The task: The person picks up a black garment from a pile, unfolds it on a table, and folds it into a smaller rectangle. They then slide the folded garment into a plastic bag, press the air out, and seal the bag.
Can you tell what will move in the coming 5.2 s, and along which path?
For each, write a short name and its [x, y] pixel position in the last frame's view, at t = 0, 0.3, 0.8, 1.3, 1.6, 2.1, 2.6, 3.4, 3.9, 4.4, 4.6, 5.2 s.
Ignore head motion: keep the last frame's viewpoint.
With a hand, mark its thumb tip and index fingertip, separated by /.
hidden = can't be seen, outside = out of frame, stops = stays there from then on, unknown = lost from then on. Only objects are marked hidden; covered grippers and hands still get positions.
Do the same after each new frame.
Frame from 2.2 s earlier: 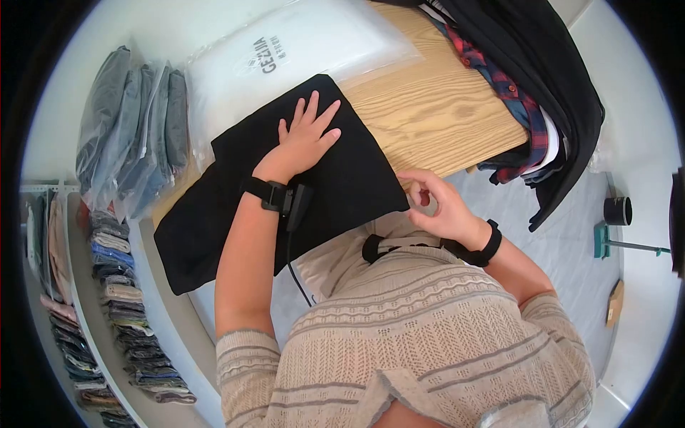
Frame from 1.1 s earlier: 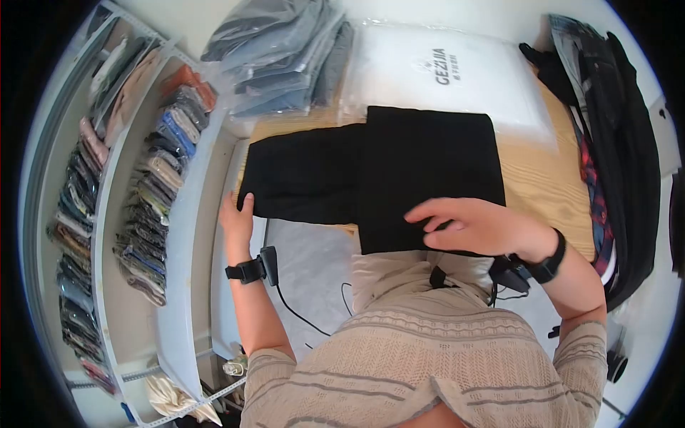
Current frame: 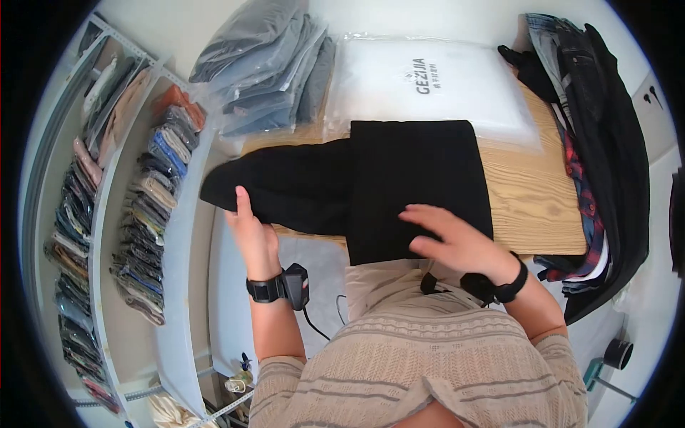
black garment: [385, 190] [418, 179] [414, 190] [420, 192] [423, 191] [446, 195] [460, 188] [553, 211] [556, 213] [575, 237] [582, 247] [582, 264]
clear LARTI plastic zip bag: hidden hidden hidden hidden hidden hidden hidden hidden [456, 142] [468, 163] [462, 159] [471, 161]
left hand: [242, 187]/[241, 176] [415, 227]/[418, 180] [358, 245]/[348, 208] [346, 237]/[350, 216] [362, 210]/[357, 197] [421, 217]/[417, 162] [464, 275]/[499, 237] [341, 118]/[341, 111] [436, 210]/[452, 187] [431, 235]/[441, 205] [454, 229]/[454, 202] [439, 236]/[456, 221]
right hand: [414, 249]/[406, 217] [490, 177]/[462, 180] [471, 178]/[460, 176] [478, 191]/[483, 182] [472, 184]/[467, 182] [468, 200]/[454, 195] [477, 193]/[462, 184] [571, 223]/[555, 210] [574, 226]/[553, 211] unknown

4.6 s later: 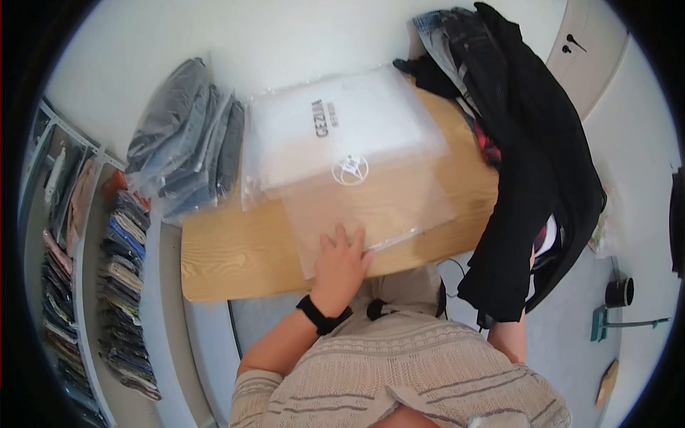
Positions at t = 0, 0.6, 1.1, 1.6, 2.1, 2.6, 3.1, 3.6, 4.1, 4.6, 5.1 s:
black garment: [512, 230] [523, 244] [476, 236] [415, 268] [396, 229] [387, 180] [364, 188] [364, 196] [364, 210] [366, 208] [346, 195]
clear LARTI plastic zip bag: [359, 190] [366, 190] [362, 191] [355, 183] [355, 182] [366, 169] [349, 185] [350, 192] [354, 202] [360, 202] [343, 193]
left hand: [368, 257]/[362, 232] [355, 268]/[366, 250] [345, 253]/[364, 226] [343, 229]/[358, 183] [392, 261]/[420, 226] [384, 289]/[420, 272] [374, 285]/[397, 268] [372, 293]/[388, 279] [362, 301]/[378, 293] [382, 287]/[412, 268] [382, 291]/[415, 273]
right hand: [518, 237]/[508, 219] [530, 243]/[517, 228] [501, 240]/[482, 221] [429, 269]/[413, 249] [405, 222]/[397, 207] [381, 178]/[388, 155] [358, 166]/[373, 151] [337, 231]/[327, 202] [381, 253]/[377, 219] [422, 233]/[427, 220] [370, 194]/[360, 193]

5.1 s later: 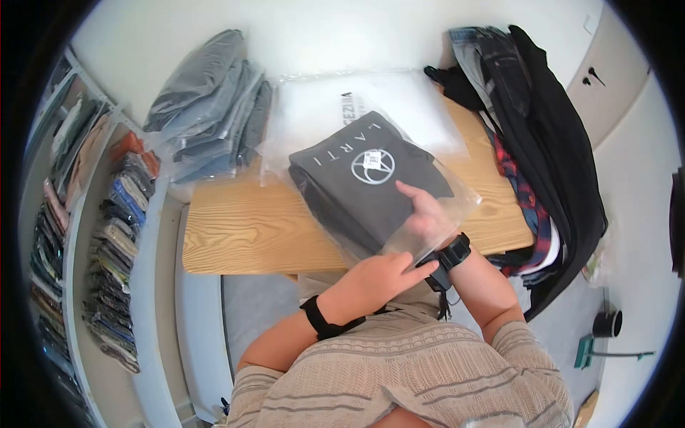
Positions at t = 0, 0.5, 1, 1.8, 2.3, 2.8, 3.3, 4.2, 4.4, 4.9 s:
black garment: [369, 184] [358, 153] [363, 162] [362, 142] [362, 153] [362, 153] [362, 153] [362, 153] [362, 153] [364, 138]
left hand: [401, 277]/[435, 263] [387, 281]/[418, 264] [343, 274]/[354, 244] [331, 276]/[348, 251] [292, 257]/[294, 246] [308, 263]/[306, 268] [453, 252]/[455, 235] [331, 255]/[332, 239] [286, 225]/[285, 216] [293, 190]/[298, 196]
right hand: [396, 185]/[384, 185] [380, 159]/[371, 152] [373, 182]/[368, 173] [361, 175]/[358, 163] [447, 226]/[444, 235] [467, 226]/[467, 227] [465, 233]/[462, 230] [466, 231]/[464, 227] [458, 198]/[454, 194] [445, 160]/[439, 162]

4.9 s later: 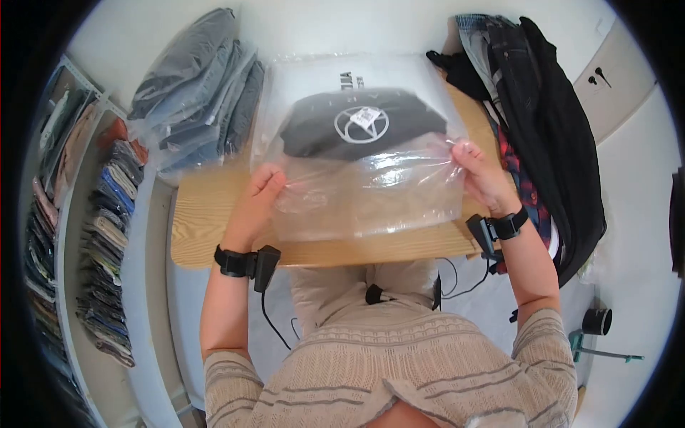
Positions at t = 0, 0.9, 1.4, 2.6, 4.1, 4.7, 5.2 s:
black garment: [362, 124] [368, 179] [368, 174] [366, 170] [368, 166] [369, 168] [366, 173]
clear LARTI plastic zip bag: [365, 158] [372, 217] [373, 178] [367, 165] stops
left hand: [283, 181]/[289, 187] [301, 263]/[316, 248] [285, 194]/[300, 224] [357, 204]/[346, 149] [348, 212]/[339, 149] [357, 185]/[349, 136] [357, 185]/[344, 137]
right hand: [451, 153]/[444, 155] [455, 242]/[440, 234] [453, 197]/[446, 216] [386, 196]/[368, 170] [392, 145]/[400, 141] [387, 159]/[366, 139] [386, 155]/[372, 141]

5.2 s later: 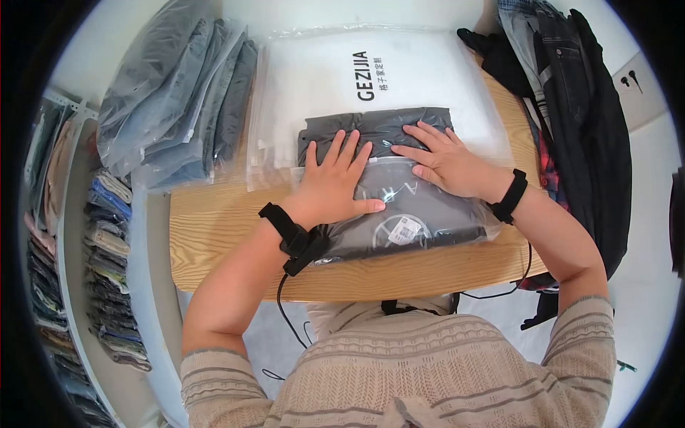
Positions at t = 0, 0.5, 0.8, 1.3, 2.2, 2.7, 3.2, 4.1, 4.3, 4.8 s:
black garment: [387, 182] [390, 185] [392, 187] [395, 182] [397, 185] [401, 185] [395, 182] [404, 268] [405, 270] [397, 245]
clear LARTI plastic zip bag: [391, 184] [394, 186] [396, 187] [398, 182] [400, 186] [404, 186] [398, 182] [404, 268] [405, 270] [397, 245]
right hand: [415, 172]/[398, 150] [422, 229]/[411, 188] [401, 231]/[406, 192] [400, 233]/[405, 193] [439, 244]/[442, 202] [488, 222]/[484, 223] [473, 247]/[474, 212] [538, 234]/[532, 226] [507, 269]/[515, 225] [484, 260]/[482, 236]

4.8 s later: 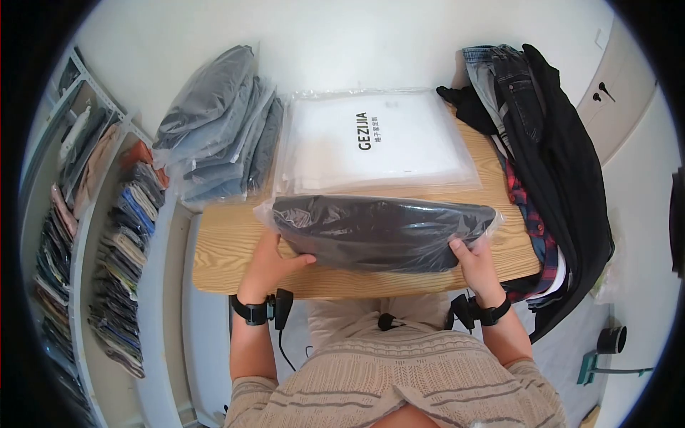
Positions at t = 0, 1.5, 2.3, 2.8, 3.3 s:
black garment: [380, 231] [385, 252] stops
clear LARTI plastic zip bag: [380, 231] [385, 253] stops
left hand: [300, 243]/[293, 225] [321, 262]/[320, 243] stops
right hand: [449, 243]/[446, 227] [447, 276]/[453, 273] [448, 196]/[450, 206] [450, 199]/[452, 213] [455, 219]/[462, 223]

